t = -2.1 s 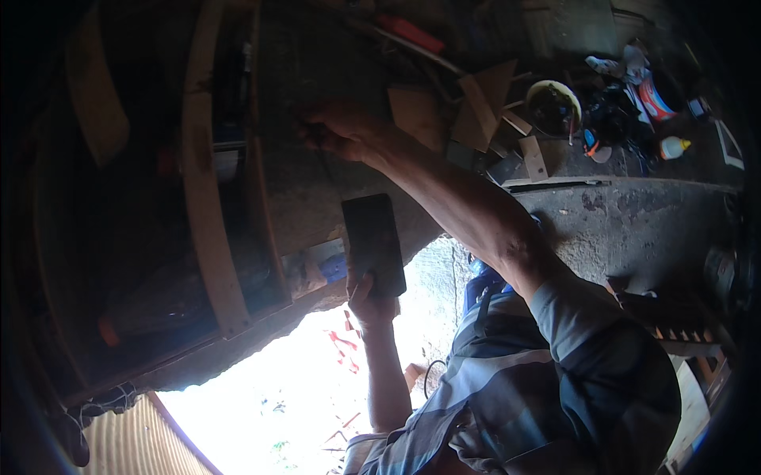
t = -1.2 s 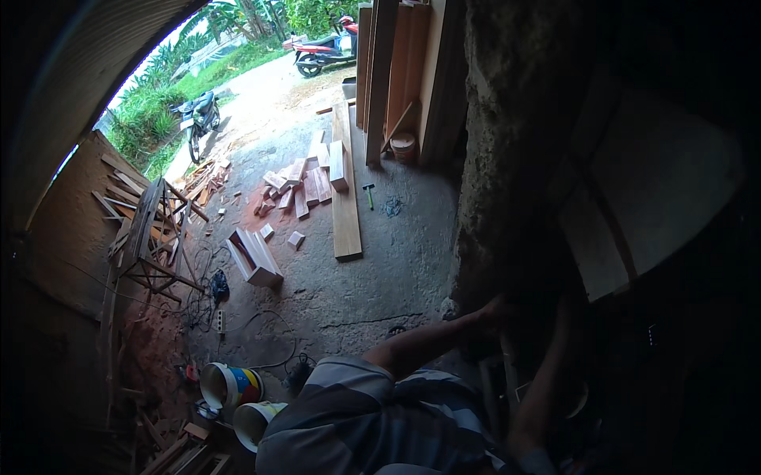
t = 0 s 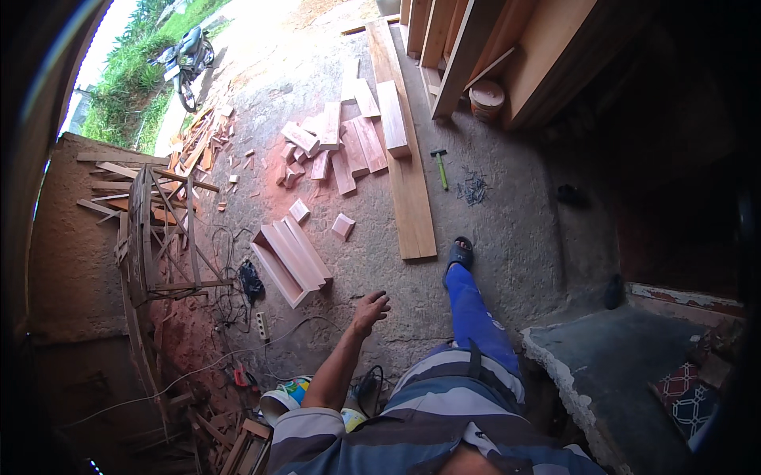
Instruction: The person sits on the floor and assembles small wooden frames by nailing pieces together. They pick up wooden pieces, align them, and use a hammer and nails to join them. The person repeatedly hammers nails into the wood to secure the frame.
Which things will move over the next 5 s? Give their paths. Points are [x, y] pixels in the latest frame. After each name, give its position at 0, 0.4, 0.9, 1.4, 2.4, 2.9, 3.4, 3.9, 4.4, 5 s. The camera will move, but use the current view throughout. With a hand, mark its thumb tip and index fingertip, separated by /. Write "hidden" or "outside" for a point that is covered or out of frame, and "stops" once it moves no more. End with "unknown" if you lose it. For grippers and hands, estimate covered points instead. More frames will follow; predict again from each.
green-handled hammer: [441, 166] [441, 166] [442, 160] [437, 155] [408, 132] [406, 133] [428, 127] [407, 140] [428, 144] [441, 183]
left hand: [385, 297]/[384, 293] [367, 235]/[365, 239] [386, 134]/[369, 137] [400, 133]/[387, 139] [406, 132]/[394, 139] [405, 134]/[392, 142] [403, 134]/[390, 142] [403, 130]/[390, 137] [402, 132]/[396, 134] [424, 143]/[412, 138]
right hand: [546, 377]/[548, 377] [507, 227]/[504, 228] [440, 179]/[445, 173] [435, 159]/[438, 156] [420, 146]/[417, 131] [418, 148]/[413, 133] [418, 144]/[416, 127] [420, 154]/[414, 140] [432, 151]/[434, 141] [467, 185]/[471, 180]

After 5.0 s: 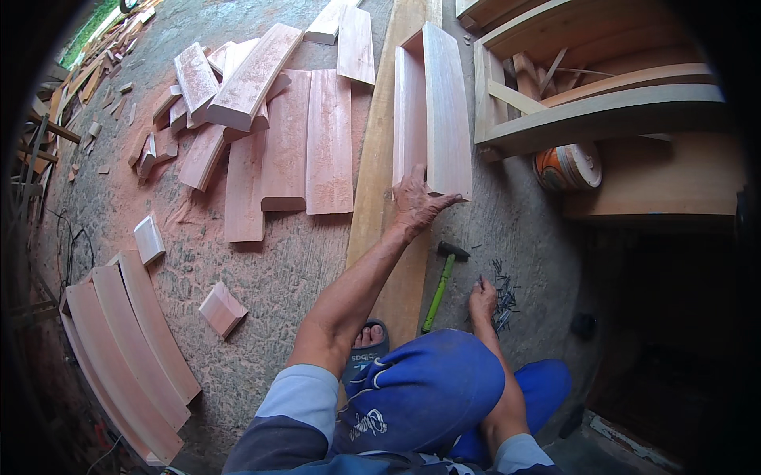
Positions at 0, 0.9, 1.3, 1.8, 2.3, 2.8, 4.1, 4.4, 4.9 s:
green-handled hammer: [444, 279] [444, 279] [444, 279] [444, 279] [443, 291] [469, 251] [445, 194] [576, 201] [445, 194]
small metal nail: hidden hidden hidden [454, 251] [420, 198] [400, 174] hidden [407, 185] [407, 185]
left hand: [456, 198]/[430, 172] [416, 251]/[410, 228] [417, 285]/[419, 273] [451, 247]/[453, 243] [417, 201]/[419, 198] [396, 176]/[399, 171] [388, 152]/[388, 147] [400, 148]/[394, 170] [405, 147]/[397, 168]
right hand: [476, 285]/[482, 275] [489, 284]/[492, 284] [485, 277]/[490, 279] [459, 250]/[457, 244] [441, 264]/[452, 258] [461, 253]/[464, 251] [449, 236]/[454, 196] [492, 236]/[532, 193] [461, 231]/[474, 192]

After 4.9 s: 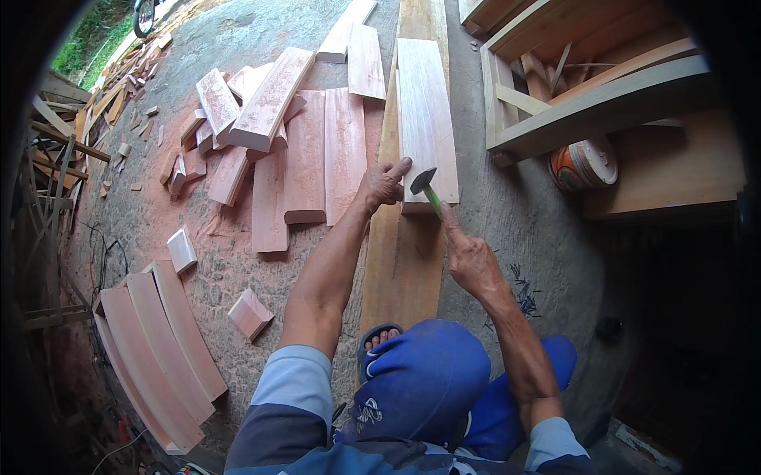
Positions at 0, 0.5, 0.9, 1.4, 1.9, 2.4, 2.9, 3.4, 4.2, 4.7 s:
green-handled hammer: [434, 202] [433, 182] [454, 193] [481, 267] [460, 292] [468, 304] [468, 304] [468, 304] [468, 304] [461, 291]
long open wooden box frame: [426, 121] [415, 120] [419, 122] [421, 121] [403, 176] [365, 198] [422, 132] [420, 155] stops
small metal nail: [414, 253] [414, 253] [414, 253] [414, 253] [414, 253] hidden hidden hidden [383, 267] [382, 251]
left hand: [407, 158]/[403, 179] [398, 161]/[392, 179] [404, 160]/[399, 182] [427, 164]/[423, 162] [396, 229]/[370, 217] [300, 198]/[312, 173] [426, 174]/[396, 149] [370, 180]/[368, 176] [379, 269]/[380, 268] [384, 262]/[371, 259]
right hand: [458, 237]/[464, 197] [457, 237]/[460, 190] [450, 245]/[448, 199] [472, 274]/[485, 257] [464, 270]/[482, 247] [400, 245]/[412, 224] [441, 134]/[437, 149] [448, 244]/[449, 243] [384, 256]/[381, 261] [467, 277]/[478, 273]

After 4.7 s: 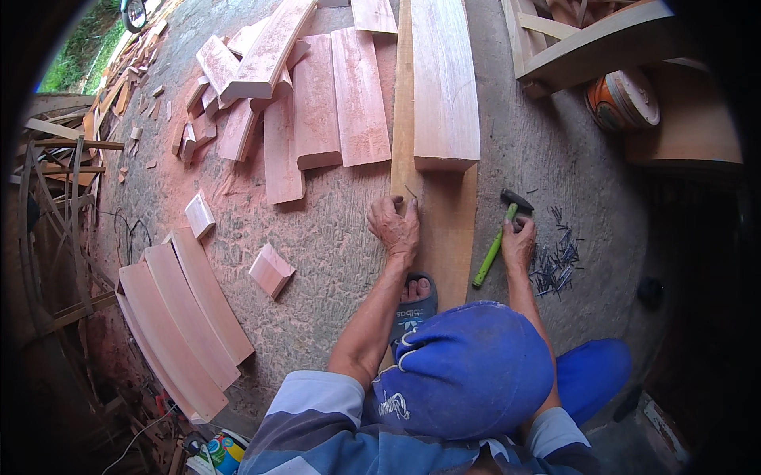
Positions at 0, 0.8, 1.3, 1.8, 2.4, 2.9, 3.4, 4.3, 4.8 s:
green-handled hammer: [499, 234] [494, 218] [454, 217] [457, 218] [445, 222] [449, 217] [424, 210] [416, 218] [417, 210]
small metal nail: [411, 192] [409, 195] [416, 196] [396, 197] [399, 198] [402, 199] [405, 199] [405, 207] [403, 198]
left hand: [413, 204]/[399, 201] [410, 199]/[395, 198] [417, 200]/[410, 196] [397, 197]/[395, 197] [373, 188]/[376, 184] [404, 208]/[398, 210] [410, 206]/[394, 208] [409, 210]/[396, 212] [405, 202]/[395, 203]
right hand: [506, 222]/[519, 218] [493, 227]/[501, 215] [466, 232]/[470, 213] [456, 234]/[461, 218] [455, 238]/[458, 224] [454, 232]/[457, 218] [441, 226]/[434, 197] [439, 232]/[426, 204] [436, 224]/[426, 194]

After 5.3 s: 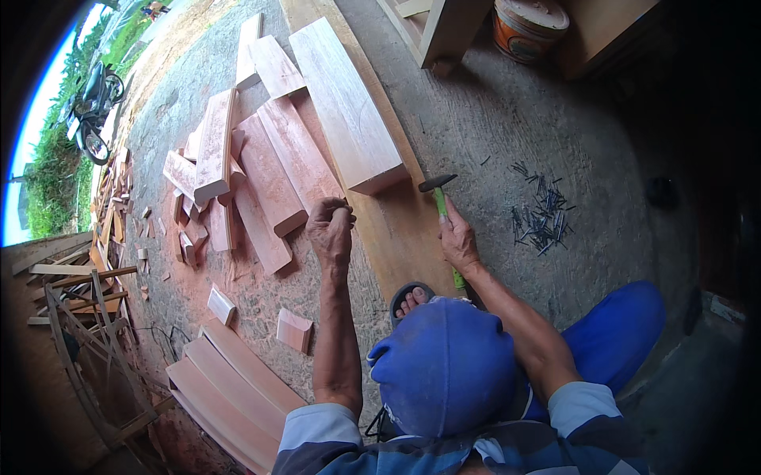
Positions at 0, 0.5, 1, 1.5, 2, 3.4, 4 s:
green-handled hammer: [444, 214] [454, 193] [431, 139] [408, 147] [411, 155] [420, 105] [426, 157]
small metal nail: [348, 208] [370, 155] [387, 155] [390, 153] [393, 158] hidden hidden
left hand: [343, 208]/[342, 200] [368, 158]/[369, 151] [383, 160]/[384, 152] [388, 158]/[388, 152] [393, 161]/[394, 152] [369, 134]/[322, 133] [374, 129]/[328, 128]
right hand: [442, 219]/[444, 201] [451, 199]/[457, 176] [455, 177]/[446, 132] [457, 194]/[429, 147] [454, 191]/[430, 149] [453, 170]/[454, 99] [461, 198]/[439, 155]

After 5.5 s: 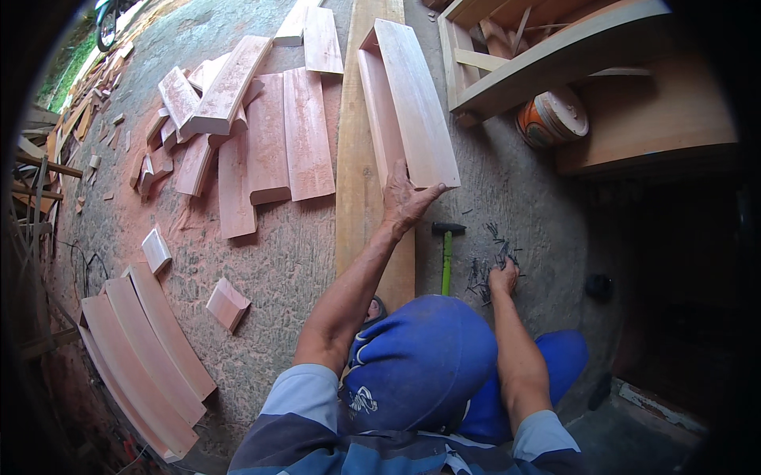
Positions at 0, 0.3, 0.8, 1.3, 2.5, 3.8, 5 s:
green-handled hammer: [447, 253] [447, 253] [447, 253] [447, 253] [437, 175] [443, 157] [465, 201]
long open wooden box frame: [408, 107] [392, 115] stops
small metal nail: hidden hidden hidden [449, 223] [387, 175] [388, 187] [388, 187]
left hand: [439, 187]/[415, 161] [404, 188]/[390, 169] [390, 202]/[366, 174] [434, 237]/[443, 223] [384, 181]/[385, 174] [380, 149]/[378, 162] [382, 155]/[381, 172]
right hand: [496, 266]/[505, 258] [509, 276]/[511, 274] [489, 261]/[493, 262] [443, 226]/[441, 225] [450, 220]/[454, 179] [459, 216]/[472, 170] [453, 237]/[476, 205]

